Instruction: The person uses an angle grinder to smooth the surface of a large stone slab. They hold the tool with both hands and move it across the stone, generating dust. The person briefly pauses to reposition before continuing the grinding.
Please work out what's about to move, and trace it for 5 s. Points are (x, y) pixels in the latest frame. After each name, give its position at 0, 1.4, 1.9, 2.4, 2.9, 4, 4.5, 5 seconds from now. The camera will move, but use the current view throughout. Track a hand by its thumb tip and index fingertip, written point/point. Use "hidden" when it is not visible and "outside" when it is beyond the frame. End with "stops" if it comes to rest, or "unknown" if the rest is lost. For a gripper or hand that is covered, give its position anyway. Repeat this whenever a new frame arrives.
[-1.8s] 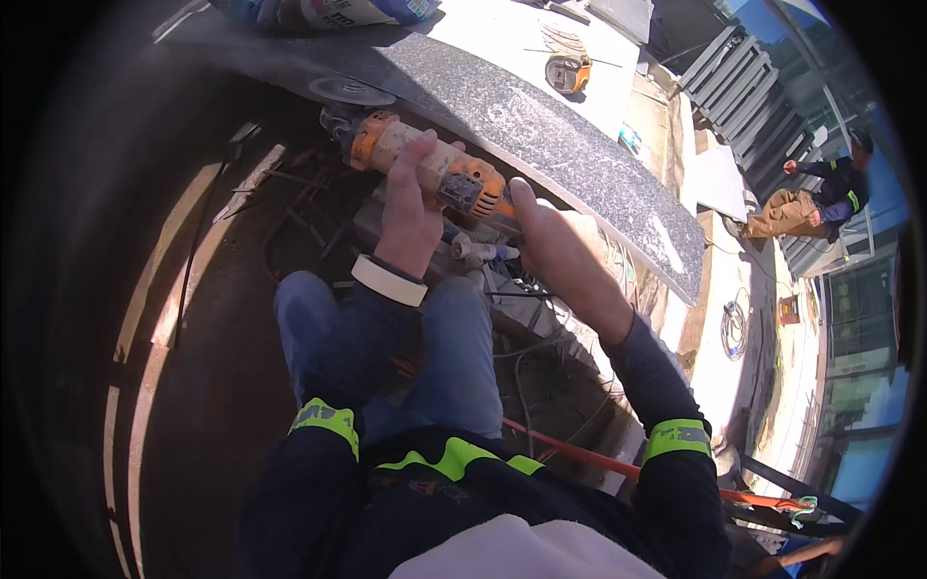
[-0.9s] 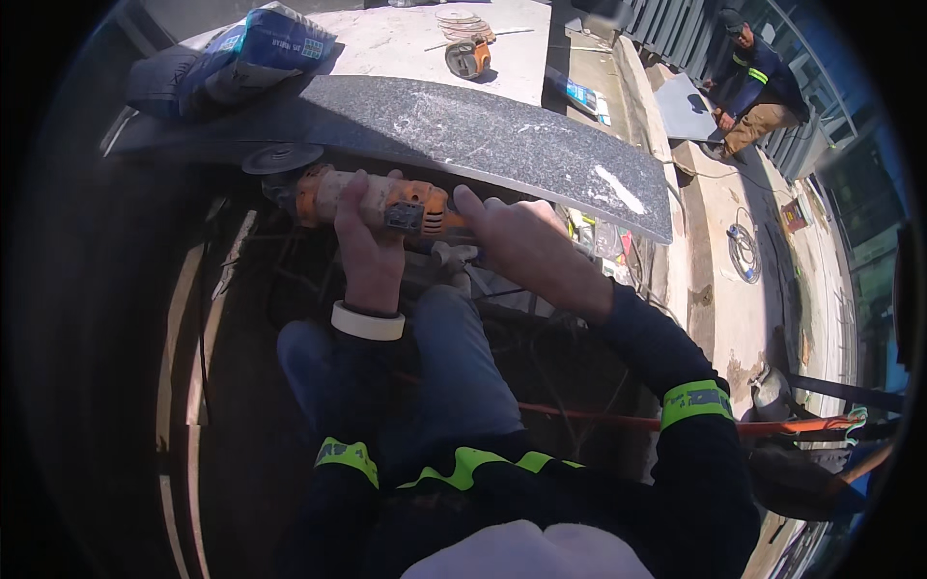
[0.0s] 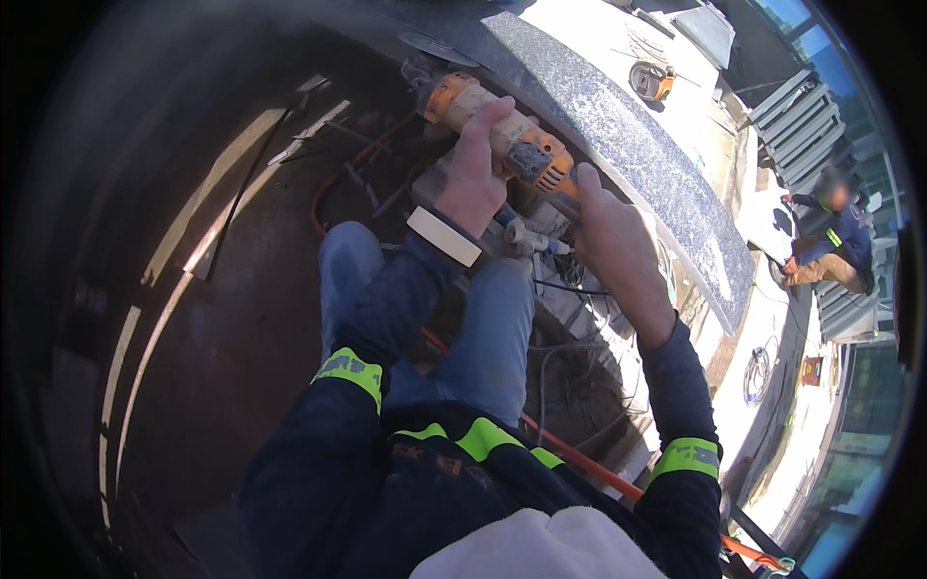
orange angle grinder: (500, 127) (499, 121) (529, 155) (527, 154) (498, 127) (524, 148) (499, 126) (537, 160)
left hand: (507, 103)/(505, 107) (498, 97)/(499, 100) (541, 133)/(533, 129) (538, 129)/(531, 126) (501, 99)/(504, 104) (534, 127)/(531, 124) (501, 100)/(501, 103) (548, 138)/(543, 135)
right hand: (587, 220)/(584, 174) (581, 211)/(578, 166) (609, 244)/(611, 199) (608, 241)/(607, 198) (583, 218)/(582, 173) (610, 237)/(608, 193) (587, 212)/(584, 173) (609, 247)/(616, 204)

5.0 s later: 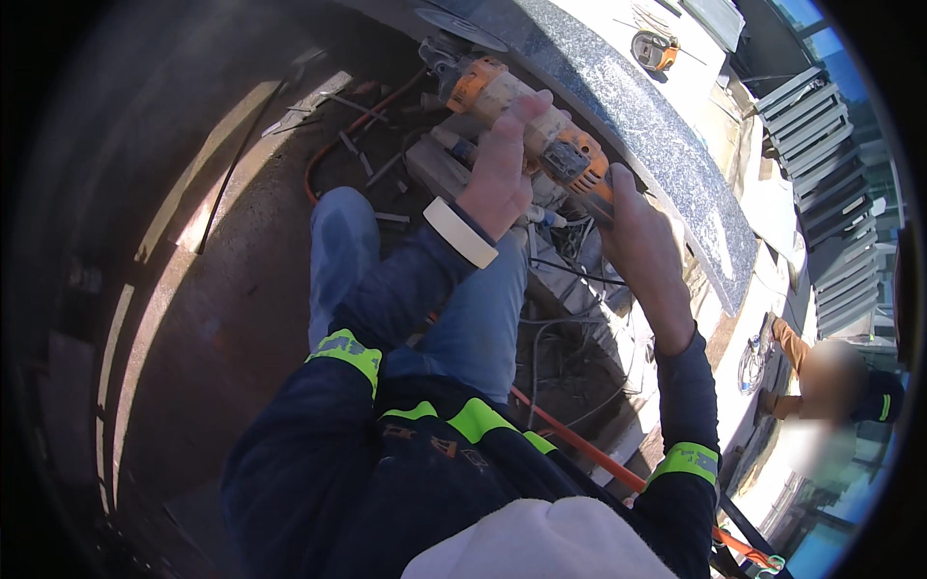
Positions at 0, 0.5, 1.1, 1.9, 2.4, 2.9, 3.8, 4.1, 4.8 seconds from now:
orange angle grinder: (532, 122) (519, 114) (499, 94) (531, 120) (505, 96) (535, 125) (511, 97) (517, 107) (548, 137)
left hand: (543, 98)/(539, 97) (529, 87)/(526, 90) (508, 66)/(510, 69) (541, 97)/(540, 98) (514, 73)/(510, 74) (546, 103)/(542, 103) (514, 73)/(512, 76) (528, 83)/(525, 84) (562, 114)/(560, 114)
right hand: (606, 216)/(614, 171) (606, 206)/(603, 157) (580, 186)/(585, 141) (609, 219)/(608, 168) (590, 188)/(591, 143) (613, 221)/(618, 174) (596, 191)/(596, 146) (600, 202)/(604, 159) (623, 229)/(629, 181)

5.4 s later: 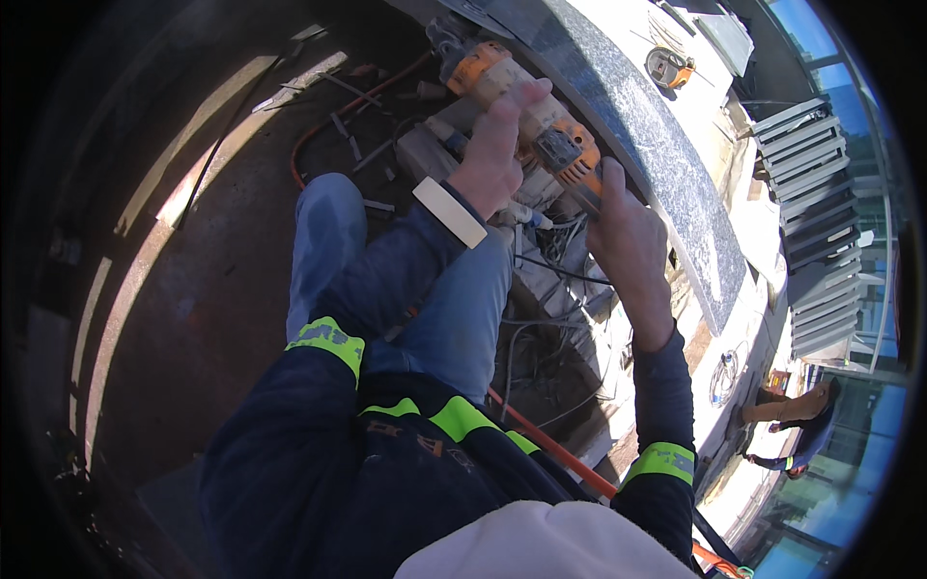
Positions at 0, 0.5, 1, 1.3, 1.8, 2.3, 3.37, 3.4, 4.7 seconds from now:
orange angle grinder: (527, 110) (538, 119) (551, 141) (534, 116) (523, 100) (559, 145) (529, 116) stops
left hand: (544, 87)/(537, 85) (557, 108)/(564, 107) (572, 123)/(572, 122) (549, 94)/(552, 94) (538, 74)/(538, 80) (578, 127)/(580, 127) (547, 93)/(544, 94) stops
right hand: (604, 214)/(609, 168) (610, 231)/(618, 175) (611, 233)/(621, 194) (601, 217)/(608, 173) (589, 202)/(597, 163) (619, 241)/(628, 202) (603, 219)/(612, 179) stops

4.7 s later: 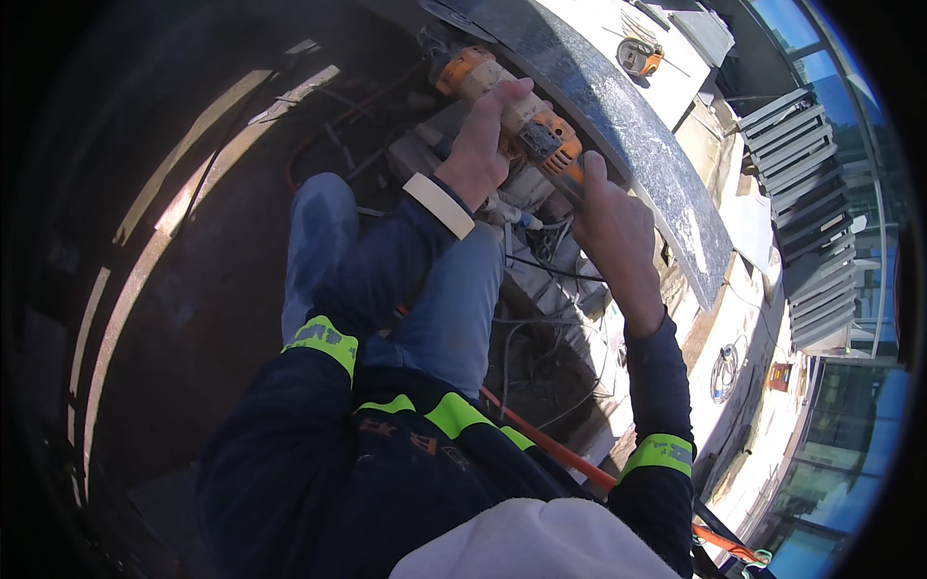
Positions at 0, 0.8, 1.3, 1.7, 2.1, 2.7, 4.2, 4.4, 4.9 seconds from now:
orange angle grinder: (511, 107) (515, 119) (516, 115) (540, 138) (543, 144) (515, 114) (504, 109) (523, 133) (539, 143)
left hand: (525, 84)/(523, 88) (522, 99)/(523, 98) (529, 92)/(530, 96) (559, 120)/(557, 121) (564, 124)/(558, 124) (522, 89)/(520, 91) (495, 75)/(513, 92) (533, 105)/(528, 105) (557, 118)/(555, 122)
right hand: (585, 200)/(590, 167) (587, 214)/(597, 170) (588, 210)/(597, 174) (611, 229)/(615, 189) (612, 235)/(618, 193) (584, 206)/(592, 171) (570, 206)/(584, 182) (599, 227)/(604, 188) (616, 236)/(619, 194)

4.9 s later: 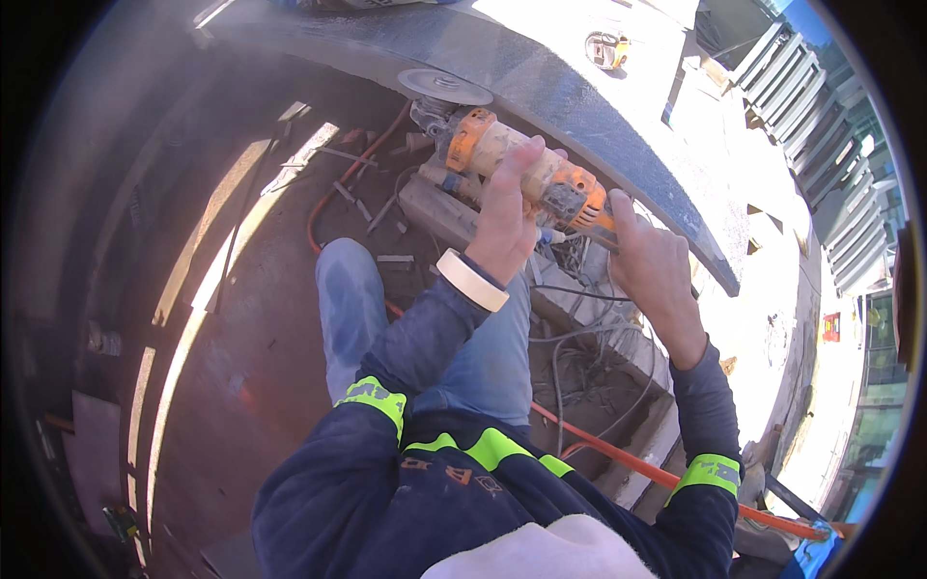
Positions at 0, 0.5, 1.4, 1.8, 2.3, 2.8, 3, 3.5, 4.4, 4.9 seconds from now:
orange angle grinder: (527, 168) (515, 155) (533, 171) (525, 160) (517, 158) (540, 177) (524, 162) (512, 152) (531, 166) (504, 145)
left hand: (535, 141)/(537, 143) (522, 131)/(527, 131) (541, 147)/(544, 147) (534, 138)/(537, 138) (526, 133)/(528, 134) (552, 153)/(550, 152) (532, 140)/(529, 140) (518, 126)/(517, 128) (537, 145)/(538, 147) (508, 119)/(509, 123)
right hand: (626, 240)/(619, 197) (614, 235)/(606, 192) (624, 239)/(620, 198) (614, 234)/(607, 188) (612, 232)/(603, 196) (630, 253)/(624, 210) (616, 240)/(610, 195) (603, 224)/(601, 186) (622, 238)/(614, 202) (596, 218)/(589, 179)

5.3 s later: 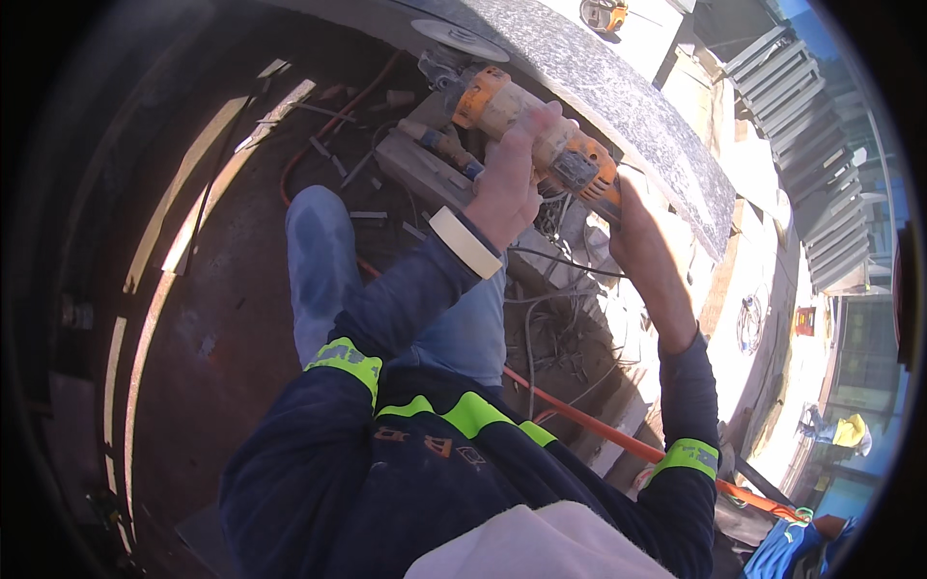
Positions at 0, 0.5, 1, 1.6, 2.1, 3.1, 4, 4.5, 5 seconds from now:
orange angle grinder: (539, 133) (520, 117) (499, 98) (534, 131) (501, 100) (520, 116) (550, 142) (510, 110) (533, 131)
left hand: (547, 108)/(547, 111) (529, 91)/(530, 96) (508, 71)/(509, 76) (544, 106)/(544, 107) (507, 73)/(509, 76) (527, 90)/(531, 91) (562, 121)/(564, 121) (516, 82)/(519, 83) (541, 105)/(544, 108)
right hand: (617, 214)/(614, 174) (606, 203)/(600, 154) (585, 179)/(577, 138) (615, 218)/(612, 173) (591, 181)/(584, 140) (601, 197)/(601, 152) (621, 224)/(623, 189) (598, 190)/(591, 140) (616, 207)/(614, 167)

